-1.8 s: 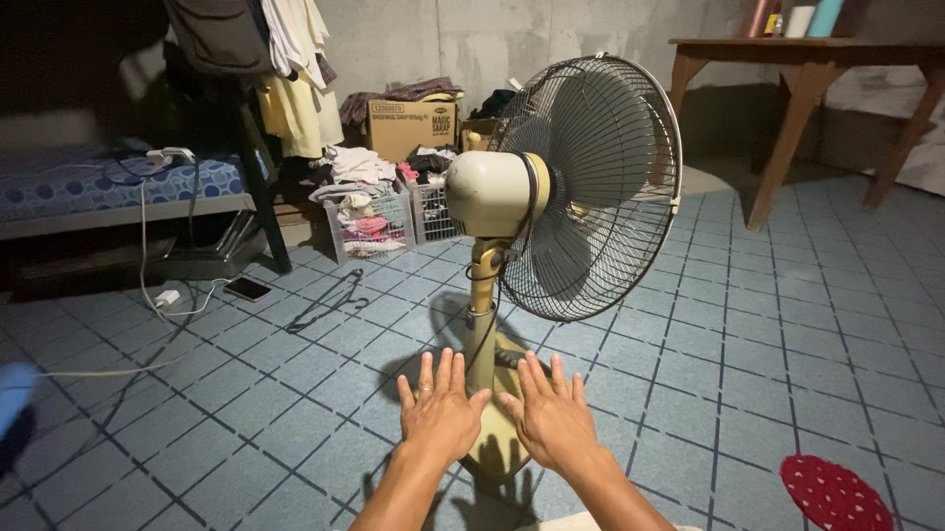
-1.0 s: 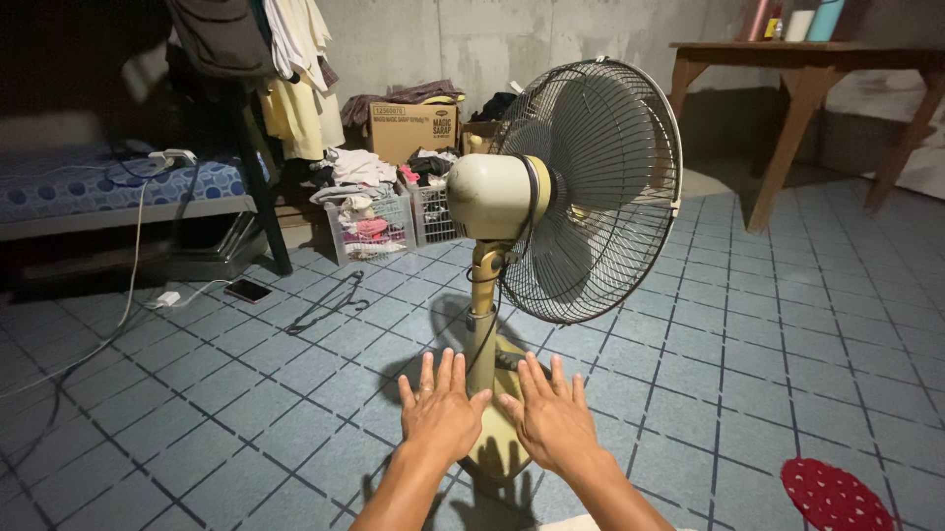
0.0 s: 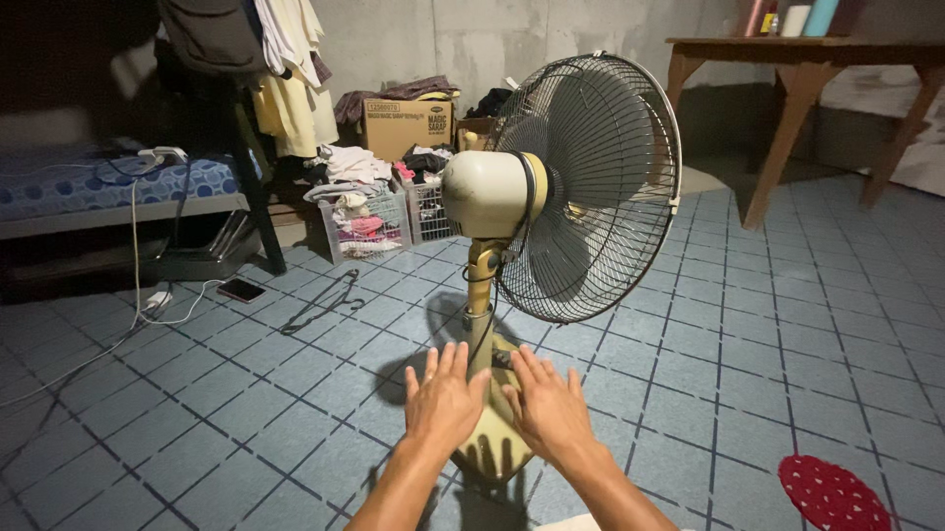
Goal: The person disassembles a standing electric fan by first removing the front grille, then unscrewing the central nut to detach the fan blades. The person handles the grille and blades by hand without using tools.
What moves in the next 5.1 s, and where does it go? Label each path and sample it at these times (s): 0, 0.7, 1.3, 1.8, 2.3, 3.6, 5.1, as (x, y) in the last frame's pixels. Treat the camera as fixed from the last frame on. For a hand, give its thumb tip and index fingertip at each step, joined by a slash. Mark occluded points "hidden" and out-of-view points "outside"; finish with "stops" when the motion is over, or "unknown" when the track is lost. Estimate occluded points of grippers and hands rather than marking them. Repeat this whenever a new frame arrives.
black fan power cord: (515, 236) (515, 236) (516, 240) (512, 241) (510, 244) (498, 279) (487, 307)
left hand: (486, 372)/(460, 341) (493, 278)/(486, 278) (504, 258)/(500, 247) (497, 255)/(494, 254) (489, 274)/(495, 254) (476, 298)/(473, 285) (477, 353)/(472, 351)
right hand: (505, 386)/(514, 349) (504, 290)/(516, 268) (513, 273)/(523, 257) (509, 263)/(519, 245) (512, 255)/(520, 253) (520, 308)/(528, 315) (505, 331)/(492, 330)

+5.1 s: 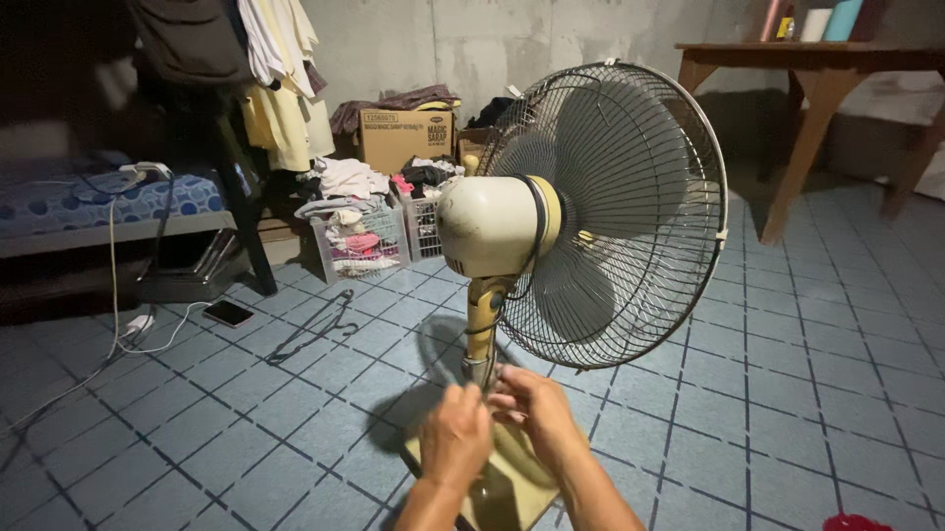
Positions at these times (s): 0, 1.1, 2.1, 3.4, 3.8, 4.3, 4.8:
black fan power cord: (492, 354) (488, 336) (496, 348) (495, 268) (506, 268) (504, 339) (527, 365)
left hand: (481, 405)/(476, 403) (467, 344)/(460, 343) (490, 408)/(492, 397) (418, 234)/(426, 235) (401, 223)/(408, 219) (481, 395)/(486, 390) (525, 464)/(527, 451)
right hand: (513, 378)/(498, 376) (489, 371)/(486, 338) (502, 358)/(505, 349) (489, 359)/(490, 317) (519, 327)/(536, 296) (620, 333)/(574, 334) (574, 343)/(562, 344)

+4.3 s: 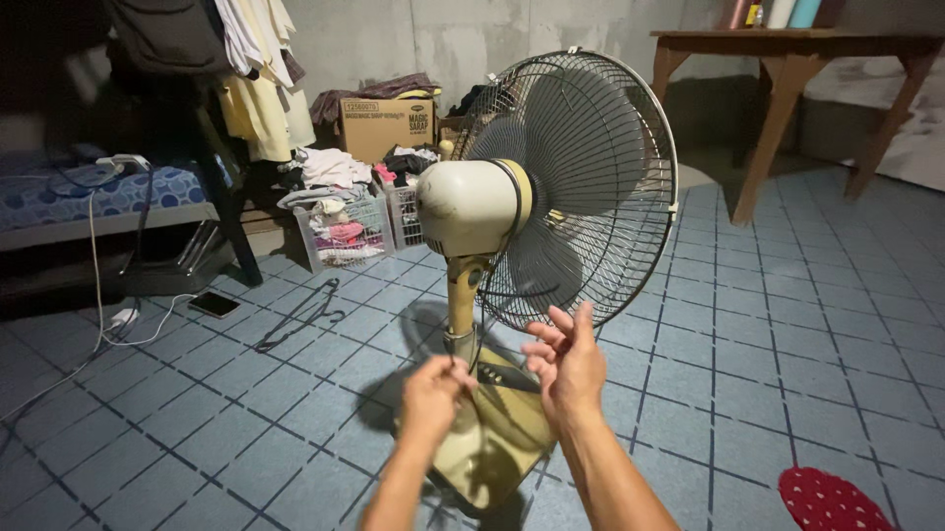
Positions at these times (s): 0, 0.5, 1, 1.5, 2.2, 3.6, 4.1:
black fan power cord: (484, 317) (506, 342) (479, 329) (471, 332) (482, 338) (477, 327) (449, 307)
left hand: (463, 370)/(468, 366) (506, 436)/(508, 425) (451, 346)/(455, 345) (441, 312)/(453, 309) (452, 295)/(462, 296) (457, 302)/(465, 305) (441, 282)/(447, 282)
right hand: (591, 307)/(550, 311) (548, 317)/(538, 319) (513, 374)/(515, 352) (508, 374)/(494, 352) (518, 389)/(522, 388) (484, 344)/(477, 336) (471, 349)/(455, 316)

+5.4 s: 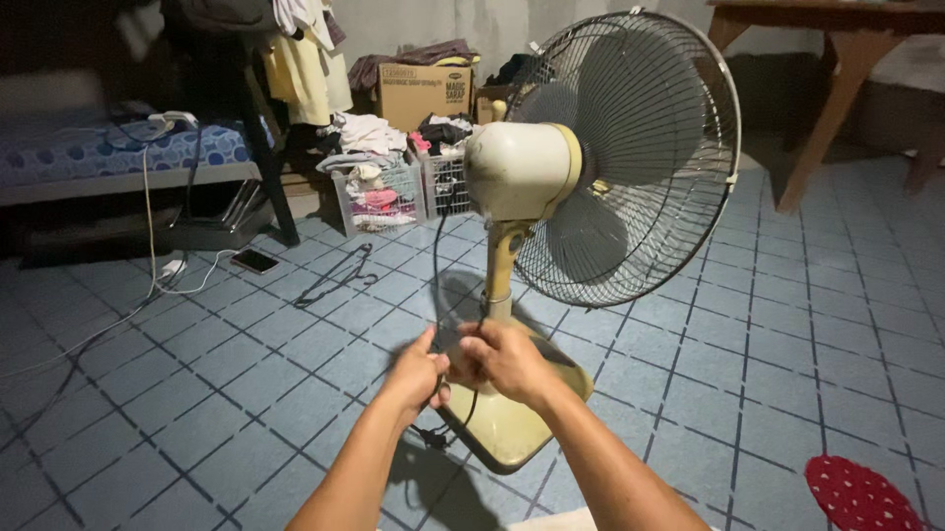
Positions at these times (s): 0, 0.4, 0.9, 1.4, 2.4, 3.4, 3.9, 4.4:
black fan power cord: (447, 366) (438, 406) (405, 441) (440, 424) (454, 431) (448, 447) (432, 451) (416, 438)
left hand: (444, 359)/(438, 330) (431, 398)/(443, 396) (417, 393)/(413, 384) (465, 429)/(469, 426) (471, 432)/(477, 427) (461, 437)/(465, 431) (446, 430)/(450, 422) (421, 442)/(423, 442)
right hand: (466, 341)/(460, 334) (441, 353)/(441, 343) (475, 414)/(484, 413) (499, 460)/(490, 443) (529, 462)/(512, 438) (559, 451)/(543, 425) (551, 460)/(539, 427) (554, 465)/(540, 425)

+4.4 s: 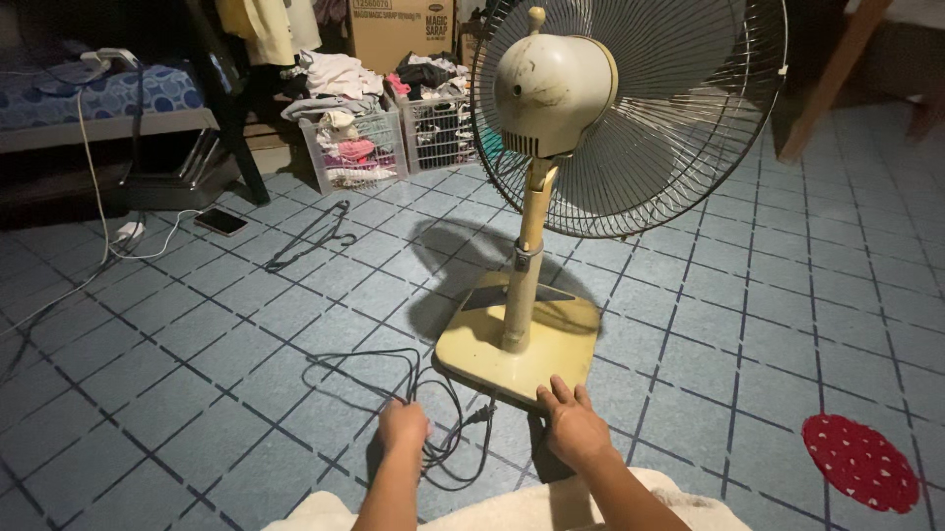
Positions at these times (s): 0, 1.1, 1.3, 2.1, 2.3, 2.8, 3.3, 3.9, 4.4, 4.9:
cream standing electric fan: (573, 139) (569, 142) (568, 141) (560, 137) (558, 135) (564, 139) (550, 150) (551, 145) (549, 150) (552, 155)
black fan power cord: (413, 406) (401, 388) (395, 359) stops
left hand: (415, 409)/(417, 409) (417, 407)/(400, 395) (427, 401)/(409, 384) (517, 329)/(481, 301) (535, 283)/(489, 260) (526, 284)/(487, 267) (495, 298)/(458, 276) (500, 291)/(467, 272) (487, 287)/(475, 276) (474, 291)/(470, 281)
right hand: (557, 427)/(541, 387) (556, 397)/(571, 392) (559, 392)/(582, 385) (556, 395)/(556, 403) (547, 397)/(548, 405) (544, 400)/(545, 409) (519, 413)/(539, 409) (497, 267)/(497, 239) (489, 268)/(486, 244) (479, 267)/(488, 245)

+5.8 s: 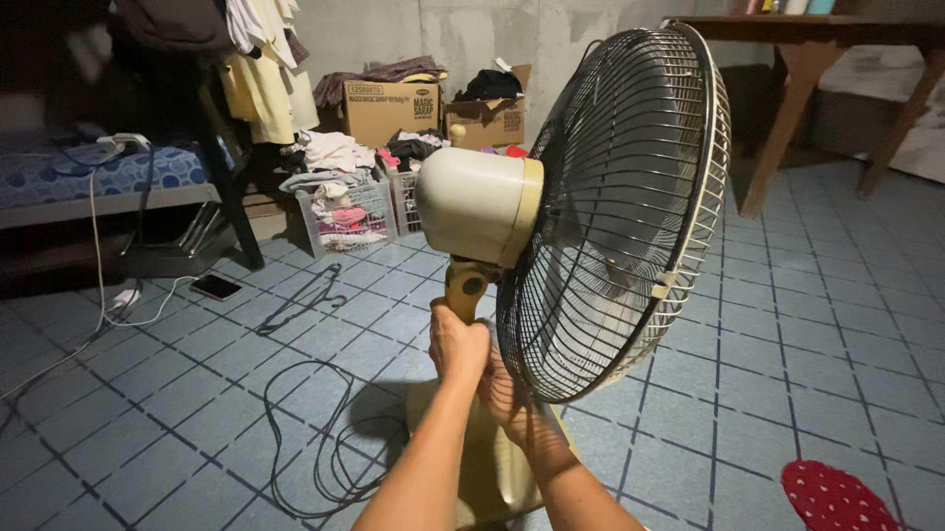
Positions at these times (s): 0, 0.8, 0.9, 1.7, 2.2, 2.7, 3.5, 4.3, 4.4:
cream standing electric fan: (532, 239) (537, 240) (534, 237) (528, 255) (519, 262) (518, 259) (498, 251) (496, 254) (493, 259)
left hand: (474, 321)/(450, 308) (480, 311)/(467, 296) (476, 309)/(466, 294) (463, 273)/(457, 272) (369, 384)/(416, 359) (448, 320)/(445, 303) (479, 303)/(461, 296) (428, 386)/(435, 370) (420, 381)/(430, 371)
right hand: (486, 337)/(463, 331) (495, 367)/(483, 352) (499, 369)/(488, 351) (538, 390)/(542, 341) (546, 379)/(573, 330) (548, 380)/(589, 330) (502, 379)/(571, 340) (607, 322)/(633, 296) (650, 286)/(662, 265)

